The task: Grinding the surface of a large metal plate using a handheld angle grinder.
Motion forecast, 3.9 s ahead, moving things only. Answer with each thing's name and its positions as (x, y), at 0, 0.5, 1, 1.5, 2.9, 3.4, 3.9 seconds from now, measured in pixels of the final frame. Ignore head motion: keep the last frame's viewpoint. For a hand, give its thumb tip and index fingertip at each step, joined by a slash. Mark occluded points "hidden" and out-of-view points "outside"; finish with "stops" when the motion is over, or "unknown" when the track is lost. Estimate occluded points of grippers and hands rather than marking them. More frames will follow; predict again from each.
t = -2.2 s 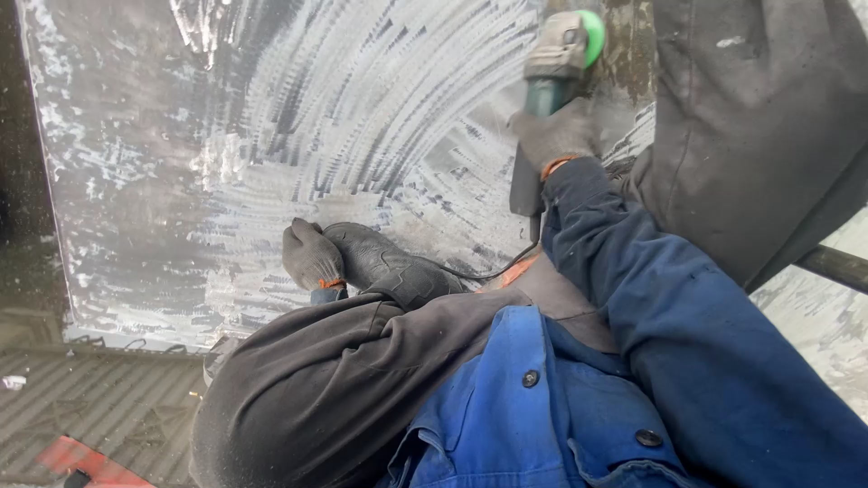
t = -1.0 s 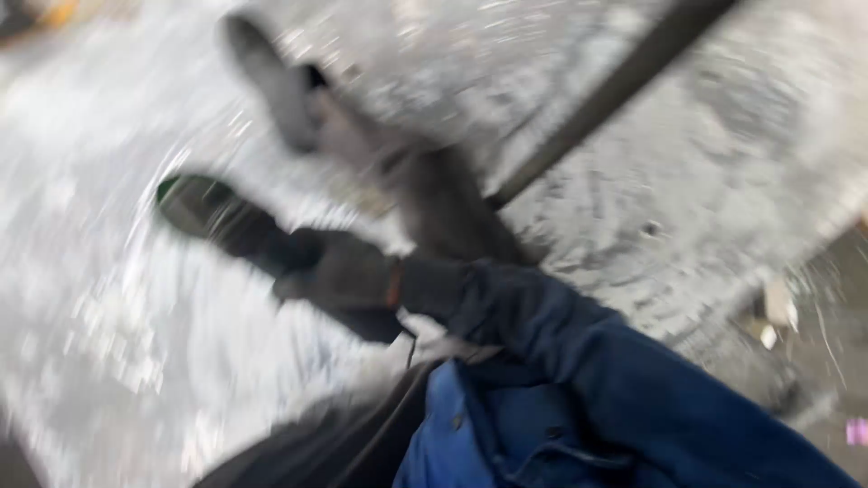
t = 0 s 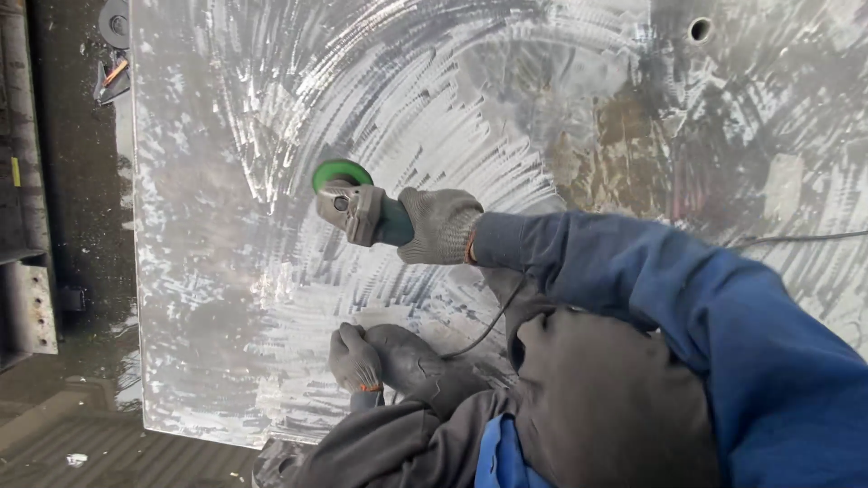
angle grinder with green disc: (385, 218) (560, 106) (480, 151) (664, 101) (572, 106) (470, 155) (574, 108)
left hand: (346, 324)/(359, 330) (351, 315)/(364, 325) (397, 342)/(383, 327) (330, 284)/(300, 262) (333, 243)/(308, 214) (343, 242)/(328, 228) (341, 240)/(327, 225)
right hand: (405, 254)/(412, 209) (538, 139)/(564, 128) (484, 193)/(515, 155) (618, 122)/(653, 118) (553, 138)/(579, 119) (472, 191)/(500, 153) (552, 138)/(597, 113)

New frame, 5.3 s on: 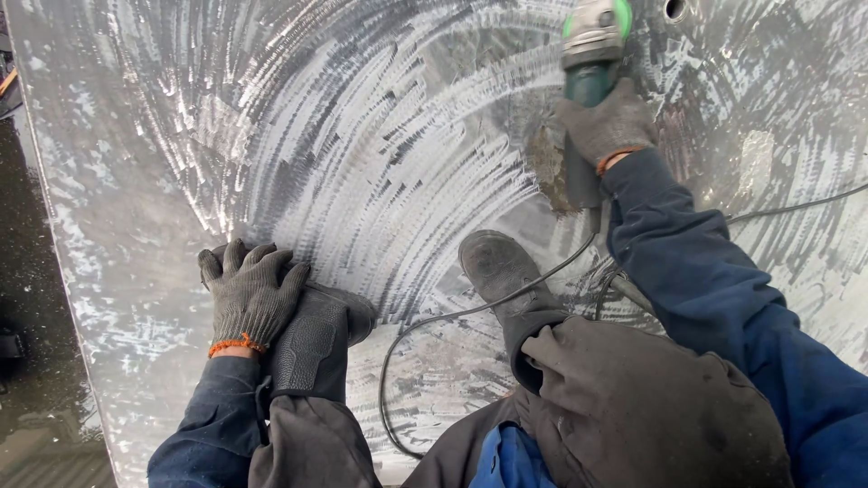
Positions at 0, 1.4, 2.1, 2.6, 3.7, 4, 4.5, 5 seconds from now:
angle grinder with green disc: (590, 75) (596, 63) (585, 56) (439, 101) (531, 70) (430, 119) (500, 103) (611, 83)
right hand: (565, 108)/(619, 90) (564, 100)/(616, 82) (550, 91)/(599, 72) (436, 141)/(464, 105) (509, 107)/(563, 77) (434, 169)/(461, 129) (485, 137)/(525, 99) (575, 113)/(613, 104)

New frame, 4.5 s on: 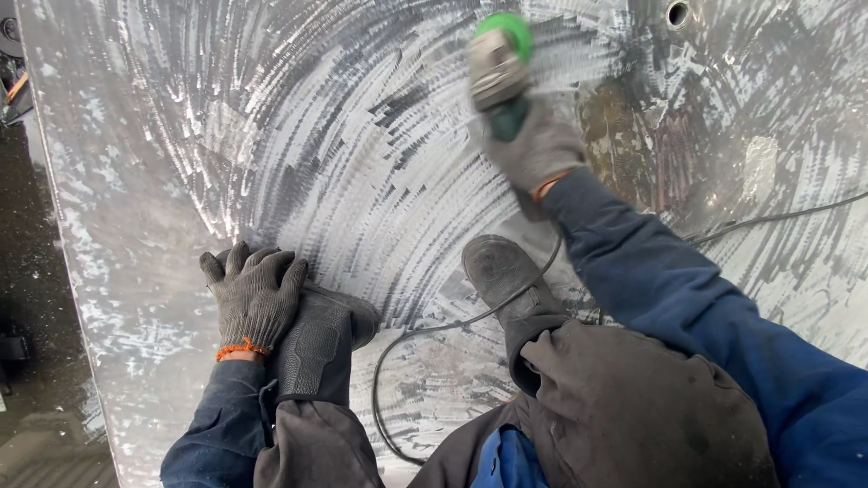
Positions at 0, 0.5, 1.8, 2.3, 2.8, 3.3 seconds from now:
angle grinder with green disc: (505, 108) (615, 88) (485, 79) (405, 128) (517, 54) (507, 67)
right hand: (490, 142)/(530, 104) (580, 118)/(617, 109) (472, 115)/(508, 87) (417, 157)/(445, 117) (498, 89)/(548, 63) (489, 100)/(521, 87)

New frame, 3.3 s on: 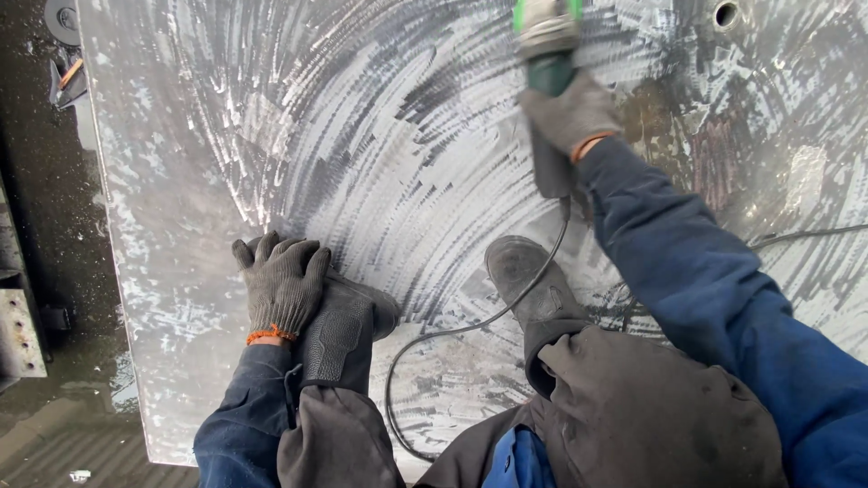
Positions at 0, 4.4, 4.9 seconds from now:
angle grinder with green disc: (549, 66) (563, 162) (679, 199)
left hand: (325, 252)/(314, 247) (168, 220)/(163, 203) (417, 159)/(415, 115)
right hand: (529, 99)/(562, 87) (556, 201)/(601, 182) (646, 202)/(688, 219)

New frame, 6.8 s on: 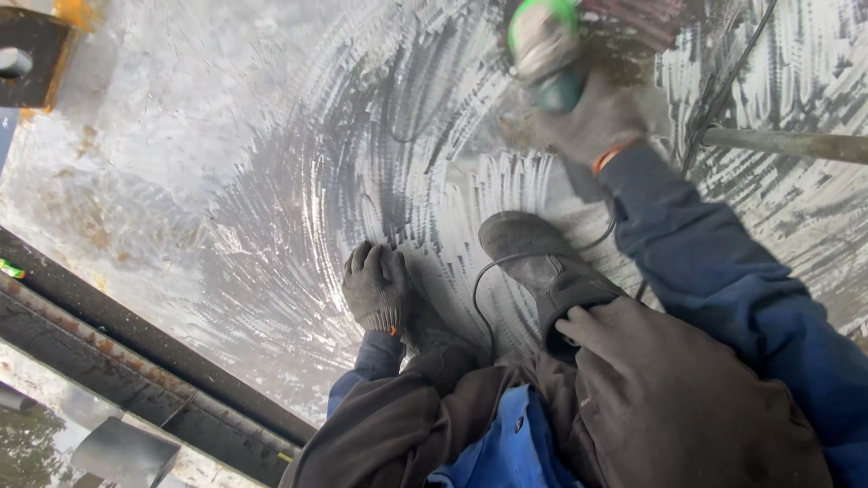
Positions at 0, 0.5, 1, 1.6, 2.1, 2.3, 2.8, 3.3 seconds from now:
angle grinder with green disc: (555, 83) (460, 180) (504, 105) (570, 52) (576, 80) (588, 66) (613, 58) (484, 165)
right hand: (540, 108)/(580, 72) (478, 198)/(496, 153) (503, 137)/(544, 85) (554, 85)/(609, 46) (559, 112)/(602, 77) (566, 104)/(621, 63) (587, 94)/(629, 72) (495, 189)/(522, 148)

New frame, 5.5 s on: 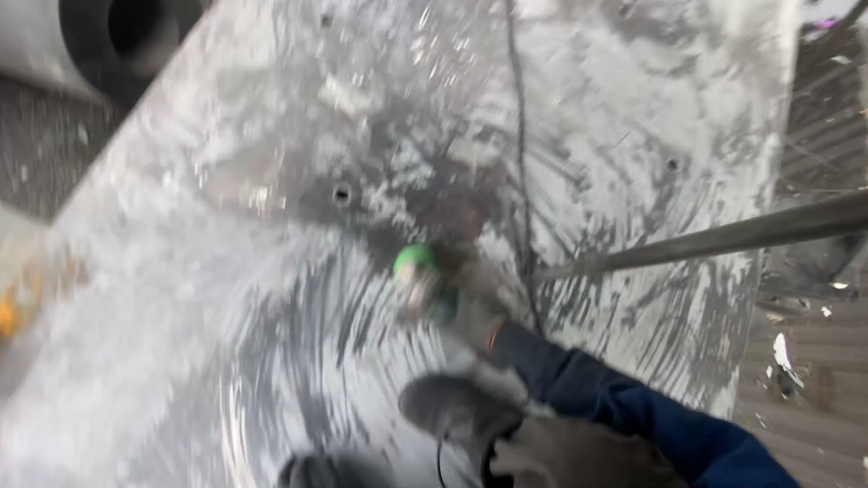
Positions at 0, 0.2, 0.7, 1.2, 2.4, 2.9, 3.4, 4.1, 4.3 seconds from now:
angle grinder with green disc: (437, 301) (474, 243) (429, 299) (399, 344) (434, 307) (474, 254) (472, 301) (481, 265) (461, 295)
right hand: (452, 300)/(458, 272) (459, 266)/(479, 245) (431, 319)/(450, 299) (409, 363)/(422, 330) (438, 329)/(455, 302) (467, 282)/(496, 266) (465, 322)/(479, 305) (468, 296)/(489, 282) (454, 316)/(480, 296)

